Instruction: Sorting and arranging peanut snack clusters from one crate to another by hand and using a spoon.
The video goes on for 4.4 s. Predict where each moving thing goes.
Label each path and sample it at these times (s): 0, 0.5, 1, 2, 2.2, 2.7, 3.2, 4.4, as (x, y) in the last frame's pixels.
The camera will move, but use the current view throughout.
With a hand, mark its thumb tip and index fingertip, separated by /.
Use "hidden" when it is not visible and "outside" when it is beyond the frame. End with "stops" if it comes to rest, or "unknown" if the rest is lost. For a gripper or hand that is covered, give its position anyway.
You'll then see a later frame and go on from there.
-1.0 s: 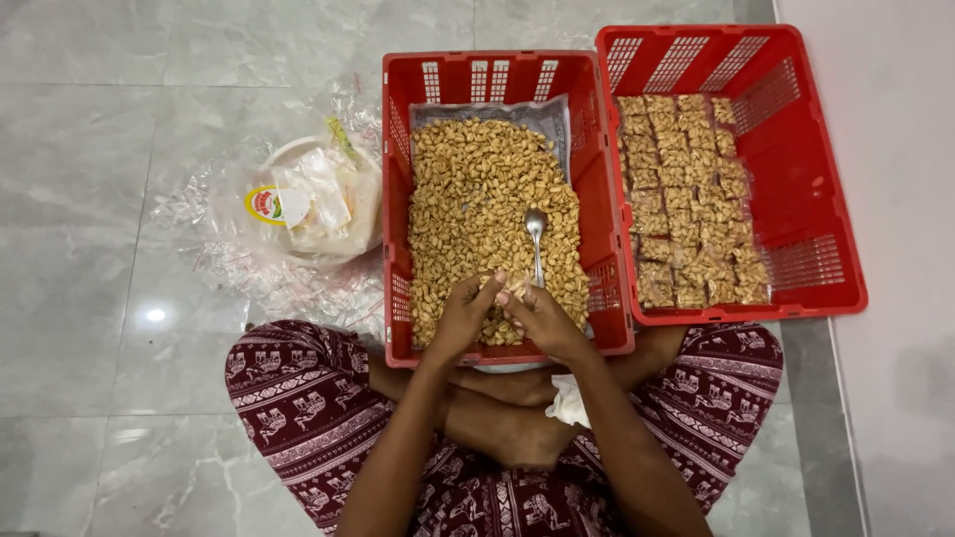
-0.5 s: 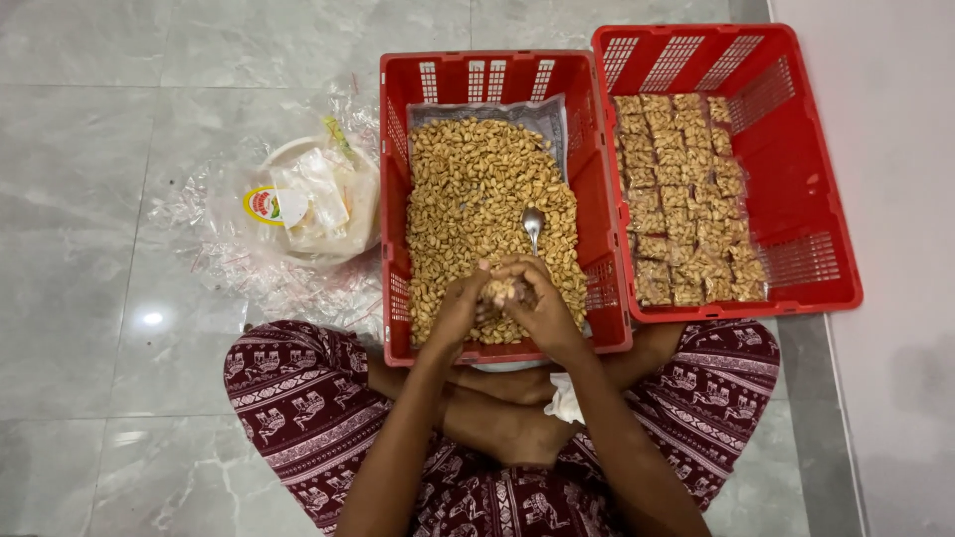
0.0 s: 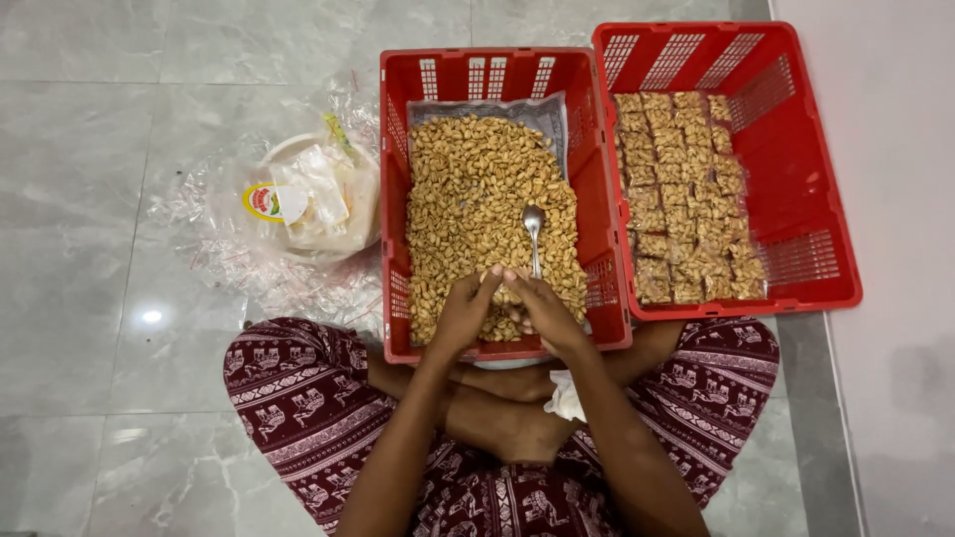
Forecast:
small clear packet of peanuts: (504, 294) (504, 295) (498, 285) (507, 294) (507, 295) (496, 284) (504, 296) (668, 241)
left hand: (502, 268)/(499, 304) (511, 264)/(505, 302) (491, 254)/(492, 290) (499, 271)/(502, 302) (499, 270)/(504, 302) (472, 250)/(493, 299) (507, 262)/(511, 295) (496, 271)/(507, 299)
right hand: (504, 265)/(507, 295) (506, 260)/(506, 293) (504, 297)/(497, 265) (498, 284)/(512, 315) (499, 287)/(513, 316) (505, 280)/(504, 264) (505, 269)/(502, 298) (603, 303)/(585, 326)

